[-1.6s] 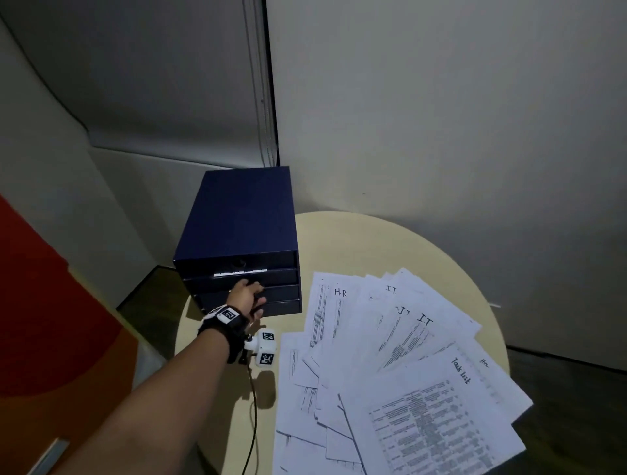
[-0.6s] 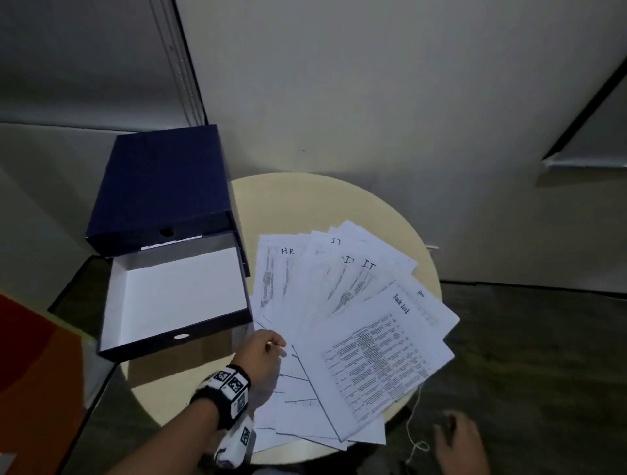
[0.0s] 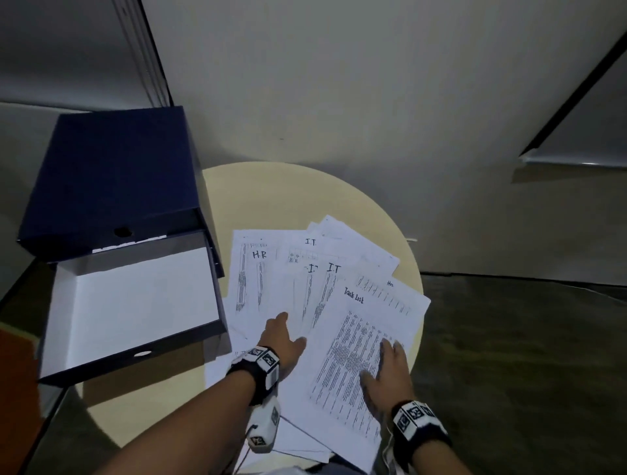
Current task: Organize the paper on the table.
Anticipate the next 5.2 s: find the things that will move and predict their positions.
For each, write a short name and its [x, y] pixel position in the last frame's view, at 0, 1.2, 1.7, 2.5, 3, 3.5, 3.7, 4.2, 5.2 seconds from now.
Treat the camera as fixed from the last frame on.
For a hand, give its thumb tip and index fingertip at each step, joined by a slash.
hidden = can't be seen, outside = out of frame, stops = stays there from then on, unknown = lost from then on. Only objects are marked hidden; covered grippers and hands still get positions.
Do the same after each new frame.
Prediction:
stack of printed white papers: [343, 343] [342, 285] [353, 277] [369, 302] [356, 351] [359, 367] [338, 326] [340, 354] [339, 347]
left hand: [305, 336]/[286, 315] [290, 291]/[286, 272] [288, 271]/[283, 286] [302, 302]/[296, 291] [274, 323]/[267, 309] [253, 248]/[249, 240] [276, 286]/[262, 278] [282, 332]/[274, 332] [280, 333]/[277, 329]
right hand: [363, 369]/[384, 338] [357, 316]/[368, 296] [373, 310]/[382, 305] [395, 311]/[394, 307] [385, 363]/[384, 362] [386, 364]/[383, 362] [381, 342]/[380, 354] [367, 366]/[374, 353] [395, 337]/[396, 347]

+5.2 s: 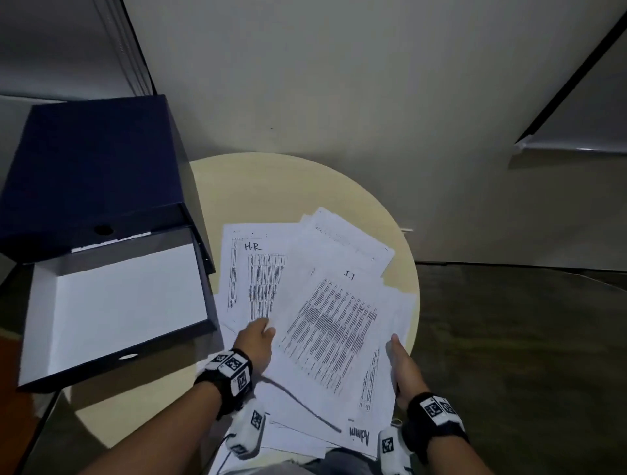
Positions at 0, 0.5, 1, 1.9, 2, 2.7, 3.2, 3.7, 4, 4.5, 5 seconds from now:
stack of printed white papers: [333, 343] [358, 351] [364, 359] [357, 372] [354, 362] [363, 351] [357, 346] [357, 350] [352, 330] [356, 353] [381, 269]
left hand: [272, 329]/[270, 326] [285, 350]/[283, 357] [254, 327]/[255, 324] [287, 265]/[279, 248] [296, 296]/[284, 280] [276, 323]/[249, 302] [270, 313]/[269, 309] [244, 243]/[243, 233] [294, 306]/[283, 305] [294, 349]/[289, 339] [315, 268]/[306, 252]
right hand: [389, 331]/[391, 340] [389, 370]/[391, 359] [396, 375]/[397, 367] [386, 368]/[385, 359] [383, 363]/[379, 353] [395, 377]/[398, 375] [388, 375]/[392, 366] [391, 374]/[394, 367] [393, 350]/[382, 354] [375, 369]/[392, 356] [405, 305]/[414, 285]

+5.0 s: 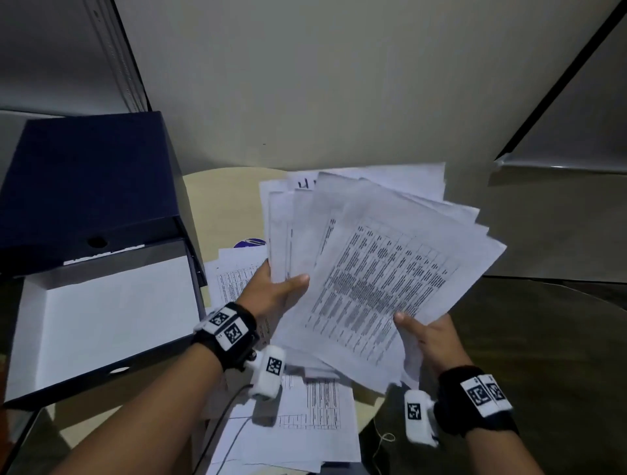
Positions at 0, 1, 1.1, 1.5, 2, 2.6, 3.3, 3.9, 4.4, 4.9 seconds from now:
stack of printed white papers: [370, 279] [338, 282] [339, 277] [357, 333] [345, 367] [342, 373] [334, 373] [328, 371] [333, 373] [333, 379]
left hand: [308, 279]/[298, 263] [293, 302]/[290, 282] [297, 298]/[294, 280] [259, 331]/[241, 313] [243, 331]/[234, 319] [232, 246]/[241, 234] [245, 239]/[244, 222] [270, 321]/[258, 314] [239, 285]/[237, 270] [253, 251]/[244, 240]
right hand: [395, 313]/[402, 294] [356, 318]/[356, 313] [353, 308]/[358, 303] [386, 341]/[393, 336] [377, 375]/[388, 369] [376, 377]/[386, 369] [379, 378]/[381, 378] [359, 388]/[367, 370] [368, 386]/[377, 378] [370, 390]/[369, 381]

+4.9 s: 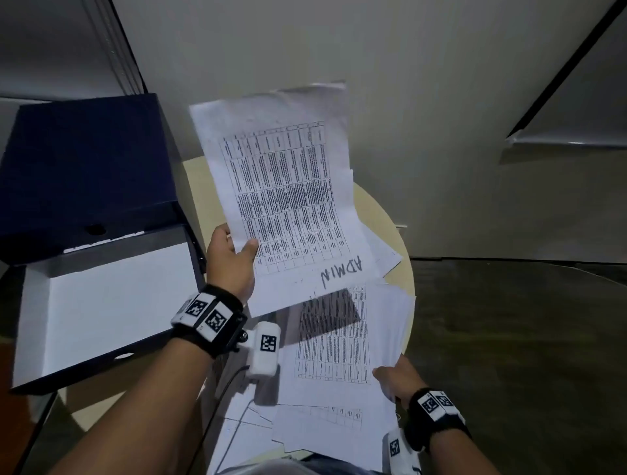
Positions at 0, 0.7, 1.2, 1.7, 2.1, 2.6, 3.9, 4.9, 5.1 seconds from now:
stack of printed white papers: [338, 362] [323, 343] [326, 340] [342, 294] [333, 234] [328, 245] [322, 242] [331, 248] [331, 251]
left hand: [254, 236]/[244, 224] [283, 306]/[275, 304] [284, 317]/[274, 297] [297, 292]/[283, 279] [293, 260]/[287, 242] [277, 264]/[273, 249] [265, 205]/[265, 190] [277, 221]/[280, 214] [273, 238]/[276, 218]
right hand: [375, 373]/[374, 365] [372, 371]/[374, 366] [365, 349]/[385, 352] [381, 334]/[384, 313] [372, 289]/[372, 286] [378, 291]/[383, 266] [368, 277]/[379, 262] [359, 283]/[370, 264] [353, 279]/[363, 263]

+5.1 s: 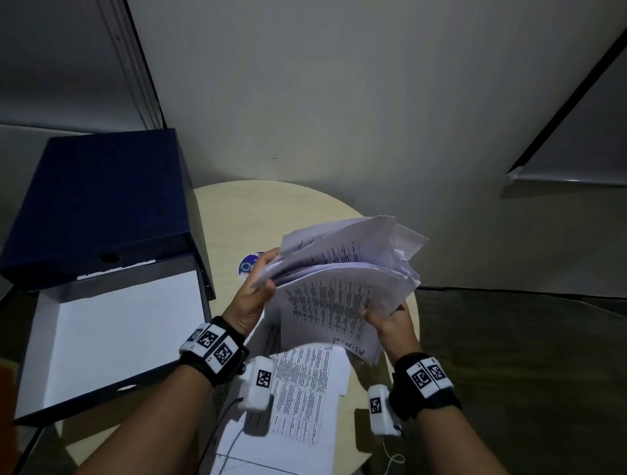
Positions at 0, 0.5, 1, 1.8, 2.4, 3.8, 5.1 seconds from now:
stack of printed white papers: [338, 286] [376, 309] [356, 389] [347, 391] [343, 411] [369, 393] [339, 386]
left hand: [284, 274]/[286, 252] [266, 321]/[267, 307] [266, 367]/[257, 361] [262, 355]/[276, 303] [250, 245]/[255, 245] [262, 329]/[254, 310] [291, 372]/[286, 351]
right hand: [359, 314]/[369, 297] [410, 314]/[409, 313] [396, 390]/[397, 393] [386, 385]/[391, 387] [387, 387]/[388, 390] [400, 408]/[401, 389] [398, 367]/[375, 372]

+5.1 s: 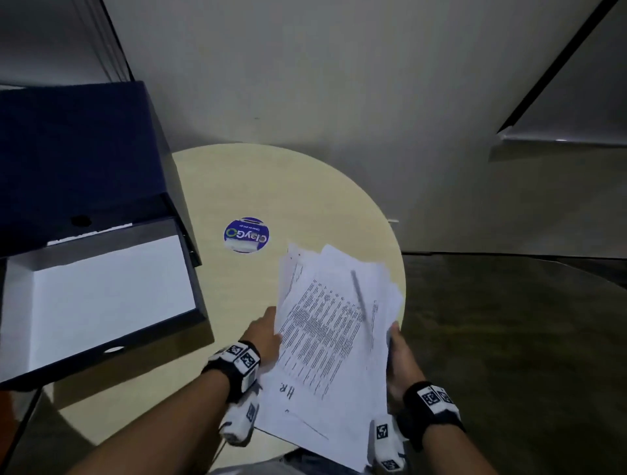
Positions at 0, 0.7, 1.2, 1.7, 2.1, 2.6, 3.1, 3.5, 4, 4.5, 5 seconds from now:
stack of printed white papers: [328, 343] [347, 279] [343, 242] [318, 250] [315, 249] [314, 245] [315, 254] [315, 245] [302, 250] [301, 251] [304, 256]
left hand: [281, 332]/[276, 313] [287, 279]/[280, 253] [276, 255]/[273, 226] [253, 261]/[260, 218] [268, 245]/[263, 218] [274, 247]/[260, 209] [276, 231]/[269, 206] [269, 242]/[263, 214] [266, 247]/[254, 218] [263, 248]/[257, 219] [265, 235]/[263, 227]
right hand: [386, 323]/[363, 329] [379, 315]/[379, 293] [370, 278]/[377, 275] [364, 285]/[367, 262] [356, 256]/[363, 250] [355, 258]/[377, 226] [366, 249]/[368, 236] [352, 253]/[362, 237] [365, 213]/[369, 210] [371, 209]/[368, 210] [352, 239]/[380, 211]

